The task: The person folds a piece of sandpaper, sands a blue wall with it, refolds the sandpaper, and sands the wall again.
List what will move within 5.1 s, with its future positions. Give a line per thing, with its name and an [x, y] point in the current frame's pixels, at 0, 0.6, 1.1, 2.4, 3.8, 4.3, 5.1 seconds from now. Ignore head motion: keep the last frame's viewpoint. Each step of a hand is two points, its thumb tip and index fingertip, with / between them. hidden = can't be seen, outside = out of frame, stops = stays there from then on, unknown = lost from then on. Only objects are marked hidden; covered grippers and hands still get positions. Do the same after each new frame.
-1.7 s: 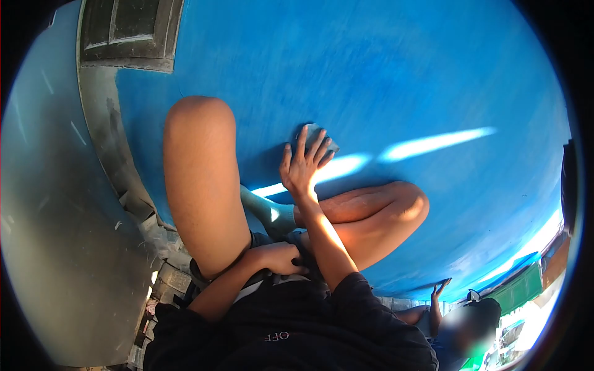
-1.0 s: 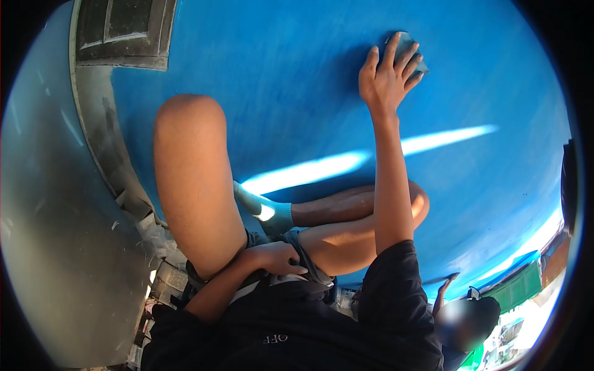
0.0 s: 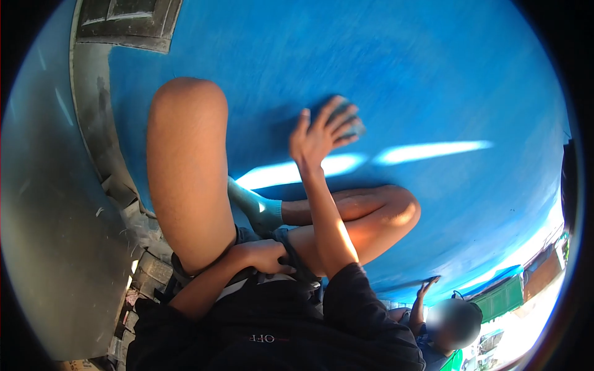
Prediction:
blue-stained folded sandpaper: [343, 119] [270, 120] [410, 81] [397, 71] [400, 59] [375, 105] [377, 83]
right hand: [314, 111]/[347, 102] [260, 138]/[252, 114] [387, 77]/[402, 59] [370, 65]/[386, 46] [376, 61]/[381, 37] [352, 114]/[353, 90] [350, 83]/[361, 62]

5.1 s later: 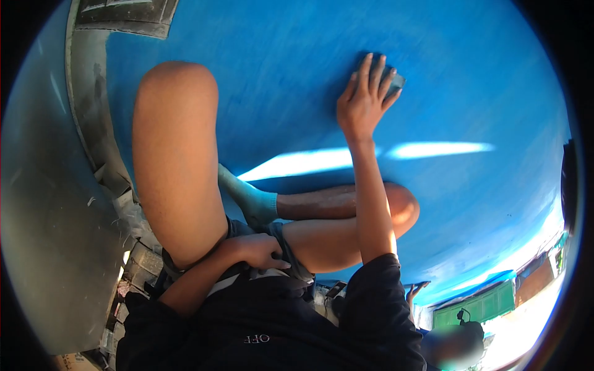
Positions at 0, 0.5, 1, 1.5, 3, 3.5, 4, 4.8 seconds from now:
blue-stained folded sandpaper: [382, 78] [363, 85] [374, 100] [345, 88] [366, 96] [353, 90] [384, 104] [368, 73]
right hand: [354, 76]/[367, 55] [331, 86]/[341, 62] [346, 104]/[354, 80] [315, 99]/[321, 74] [334, 93]/[351, 72] [320, 93]/[333, 70] [357, 93]/[377, 77] [339, 81]/[343, 53]

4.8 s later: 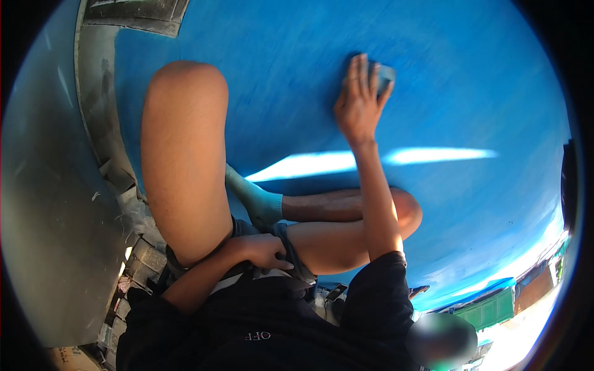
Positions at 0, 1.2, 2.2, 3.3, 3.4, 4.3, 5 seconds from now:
blue-stained folded sandpaper: [376, 78] [411, 107] [410, 100] [359, 102] [353, 112] [417, 65] [426, 59]
right hand: [348, 85]/[353, 57] [388, 98]/[408, 84] [383, 104]/[394, 81] [345, 123]/[338, 96] [340, 135]/[332, 107] [392, 75]/[401, 49] [400, 64]/[405, 41]

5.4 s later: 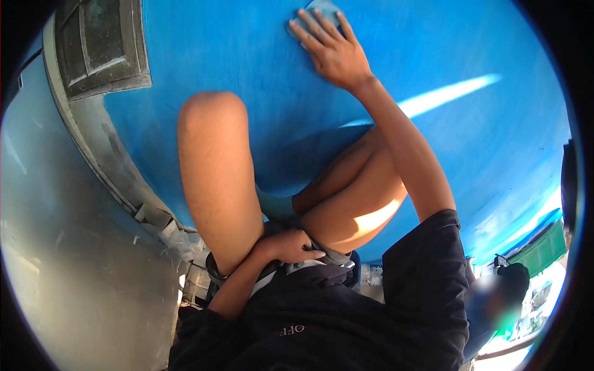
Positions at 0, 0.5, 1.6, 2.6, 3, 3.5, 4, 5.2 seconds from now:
blue-stained folded sandpaper: [319, 17] [371, 13] [337, 17] [355, 10] [343, 13] [346, 14] [303, 173] hidden
left hand: [324, 255]/[298, 259] [323, 257]/[301, 257] [321, 258]/[297, 259] [322, 256]/[301, 257] [322, 255]/[298, 259] [320, 256]/[298, 258] [279, 194]/[279, 178] outside
right hand: [315, 36]/[303, 14] [352, 18]/outside [328, 35]/[318, 9] [329, 26]/[322, 0] [327, 34]/[318, 9] [327, 30]/[317, 5] [316, 146]/[306, 147] [297, 242]/[290, 228]

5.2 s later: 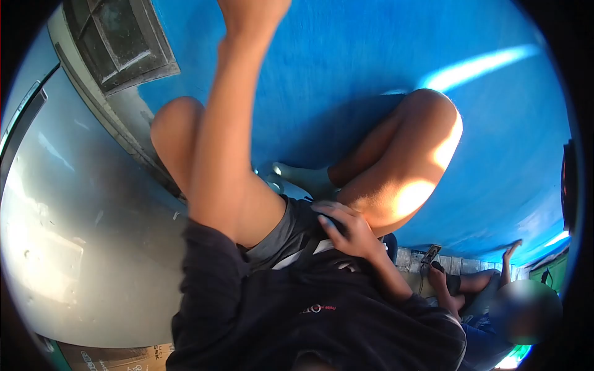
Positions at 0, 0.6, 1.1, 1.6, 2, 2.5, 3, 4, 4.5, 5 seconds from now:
blue-stained folded sandpaper: hidden outside outside [291, 3] [285, 10] [266, 10] [262, 41] [305, 96] [329, 110] [301, 162]
left hand: outside outside [307, 3]/outside [296, 5]/outside [299, 15]/outside [287, 20]/[277, 10] [277, 53]/[264, 41] [316, 109]/[307, 97] [329, 123]/[334, 106] [296, 177]/[309, 176]
right hand: [324, 222]/[317, 207] [318, 231]/[310, 221] [317, 236]/[310, 224] [317, 236]/[309, 224] [316, 236]/[308, 224] [314, 235]/[307, 225] [312, 235]/[306, 227] [311, 237]/[305, 227] [311, 236]/[304, 226] [320, 218]/[321, 194]

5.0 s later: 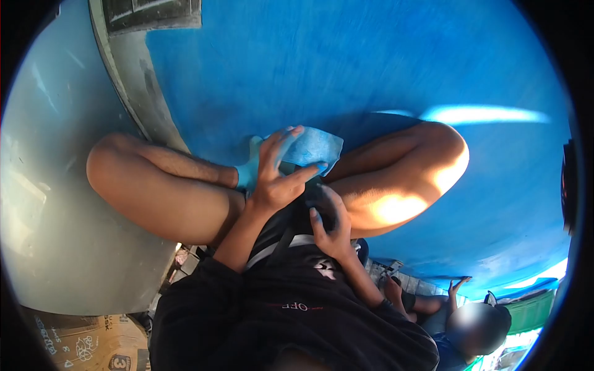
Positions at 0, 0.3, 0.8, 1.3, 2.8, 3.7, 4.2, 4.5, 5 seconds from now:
blue-stained folded sandpaper: [313, 150] [301, 168] [307, 174] [321, 206] [322, 208] stops
left hand: [303, 164]/[319, 167] [295, 186]/[301, 189] [296, 193]/[301, 194] [310, 210]/[314, 209] [306, 209]/[312, 208] [306, 213]/[313, 207] [306, 213]/[312, 209] [307, 214]/[313, 210] [309, 213]/[317, 211]
right hand: [313, 211]/[321, 187] [322, 205]/[336, 165] [309, 196]/[314, 170] [321, 220]/[313, 206] [313, 217]/[312, 200] [315, 218]/[315, 204] [314, 221]/[315, 206] stops

